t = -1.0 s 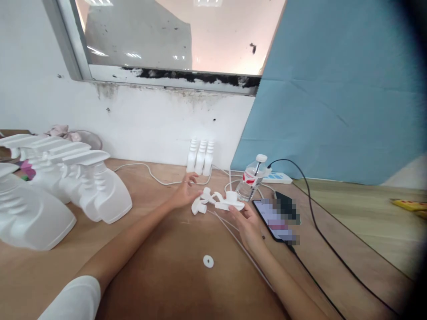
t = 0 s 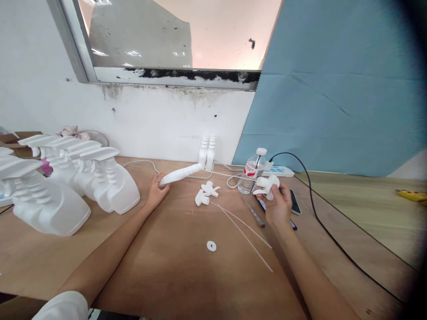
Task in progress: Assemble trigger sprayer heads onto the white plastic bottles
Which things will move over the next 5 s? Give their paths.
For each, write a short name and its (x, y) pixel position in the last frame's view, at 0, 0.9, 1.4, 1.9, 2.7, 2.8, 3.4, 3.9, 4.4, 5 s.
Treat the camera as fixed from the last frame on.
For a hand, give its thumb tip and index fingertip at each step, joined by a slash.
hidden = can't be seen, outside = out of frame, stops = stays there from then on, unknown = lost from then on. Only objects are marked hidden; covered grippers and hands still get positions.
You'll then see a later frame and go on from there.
white trigger sprayer head: (268, 186) (272, 189) (232, 193) (212, 168) (210, 169) (209, 170) (201, 172) stops
white plastic bottle: (180, 174) (180, 177) (192, 188) (188, 199) (197, 209) stops
thin white dip tube: (230, 176) (231, 180) (222, 190) hidden hidden hidden hidden hidden hidden hidden
left hand: (168, 183)/(169, 174) (168, 184)/(169, 176) (176, 195)/(178, 185) (182, 209)/(181, 200) (209, 175)/(199, 149) (212, 175)/(205, 155) (205, 173)/(195, 169) stops
right hand: (273, 185)/(275, 182) (277, 186)/(280, 184) (236, 190)/(245, 190) (215, 176)/(223, 158) (204, 184)/(200, 177) (203, 185)/(199, 179) (202, 185)/(198, 175) (201, 184)/(199, 173) (200, 184)/(197, 170) (198, 186)/(200, 173)

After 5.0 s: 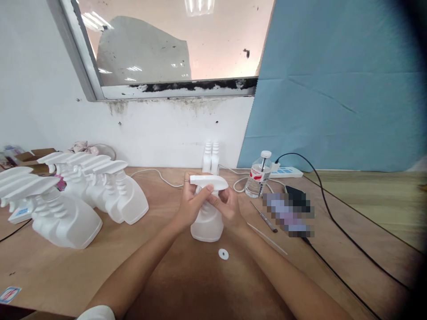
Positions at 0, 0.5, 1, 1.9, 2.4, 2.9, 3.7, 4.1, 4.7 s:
white trigger sprayer head: (210, 182) (215, 181) (208, 182) (74, 189) stops
white trigger sprayer head: (210, 205) (210, 205) (210, 205) (210, 205) (210, 205) (210, 207) (211, 219) (211, 221) (210, 223)
white plastic bottle: (207, 220) (209, 220) (207, 220) (103, 224) stops
small white washer: (223, 254) (223, 254) (223, 254) (222, 249) (219, 243) (219, 221) (212, 215) (213, 216) hidden
left hand: (212, 184)/(203, 180) (223, 190)/(213, 180) (210, 194)/(201, 176) (101, 233)/(89, 222) (182, 235)/(186, 224) (213, 210)/(215, 202) (216, 223)/(218, 215) (214, 224)/(215, 221) (214, 224)/(215, 222)
right hand: (206, 195)/(207, 181) (207, 195)/(208, 178) (204, 195)/(206, 181) (223, 256)/(218, 250) (220, 245)/(215, 241) (221, 220)/(218, 224) (219, 222)/(212, 217) (219, 223)/(213, 219) (216, 223)/(209, 214)

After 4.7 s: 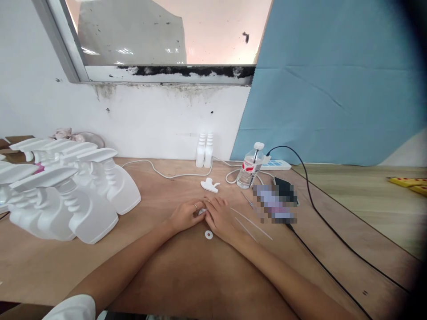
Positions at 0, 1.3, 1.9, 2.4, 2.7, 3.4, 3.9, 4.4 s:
white trigger sprayer head: (202, 212) (205, 208) (205, 207) (202, 211) (202, 210) (202, 211) (217, 192) (251, 185)
thin white dip tube: (246, 228) (244, 225) (215, 197) (225, 197) (233, 193) (206, 181) (211, 171) (233, 166)
left hand: (205, 212)/(206, 211) (204, 214)/(208, 208) (204, 215)/(208, 202) (206, 214)/(210, 206) (206, 214)/(211, 204) (206, 214)/(210, 209) (219, 198)/(213, 188) (208, 163)/(208, 157)
right hand: (208, 211)/(201, 204) (235, 215)/(237, 218) (215, 212)/(214, 215) (207, 207)/(202, 207) (209, 205)/(205, 207) (204, 204)/(206, 210) (227, 194)/(221, 188) (249, 184)/(251, 183)

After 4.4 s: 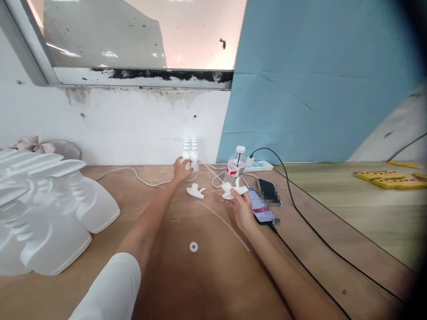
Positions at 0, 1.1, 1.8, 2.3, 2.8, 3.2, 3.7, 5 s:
white trigger sprayer head: (233, 191) (270, 181) (232, 186) (269, 181) (246, 185) (229, 188) (205, 177) (182, 174)
white plastic bottle: (186, 154) (165, 188) (180, 201) (173, 200) (172, 198) (180, 206) (176, 210) (176, 220)
thin white dip tube: (213, 173) (225, 179) (215, 193) (230, 189) (221, 194) (213, 199) hidden hidden
left hand: (192, 169)/(192, 163) (155, 205)/(160, 194) (169, 217)/(171, 197) (163, 213)/(166, 195) (162, 211)/(164, 194) (169, 218)/(172, 200) (174, 227)/(180, 217) (181, 173)/(185, 166)
right hand: (231, 191)/(233, 188) (269, 182)/(268, 182) (229, 191)/(232, 184) (265, 183)/(269, 179) unknown

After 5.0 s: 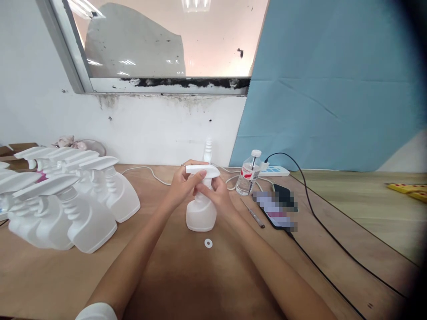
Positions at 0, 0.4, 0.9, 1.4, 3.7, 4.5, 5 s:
white trigger sprayer head: (204, 172) (202, 173) (202, 173) (202, 173) (120, 165) stops
white plastic bottle: (202, 211) (200, 211) (200, 211) (200, 211) (135, 197) stops
left hand: (206, 170)/(207, 165) (205, 172)/(205, 168) (205, 173)/(205, 169) (203, 174)/(204, 168) (145, 214)/(138, 205) (212, 244)/(213, 243) (209, 237)/(208, 239)
right hand: (201, 183)/(202, 174) (200, 184)/(200, 175) (202, 184)/(200, 178) (200, 184)/(200, 179) (296, 202)/(288, 196) (288, 197)/(282, 192) (293, 196)/(285, 195)

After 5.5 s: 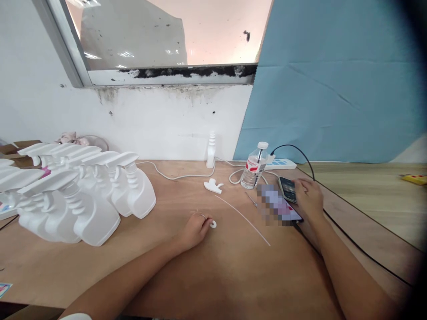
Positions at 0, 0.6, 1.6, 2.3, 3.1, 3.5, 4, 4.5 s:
white trigger sprayer head: (213, 186) (214, 185) (209, 206) (203, 210) (203, 212) (210, 212) stops
small white washer: (213, 224) (228, 194) (214, 203) hidden hidden hidden hidden hidden
left hand: (211, 219)/(213, 225) (216, 188)/(215, 182) (208, 208)/(206, 202) (207, 214)/(206, 210) (206, 215)/(204, 214) (206, 215)/(206, 211) stops

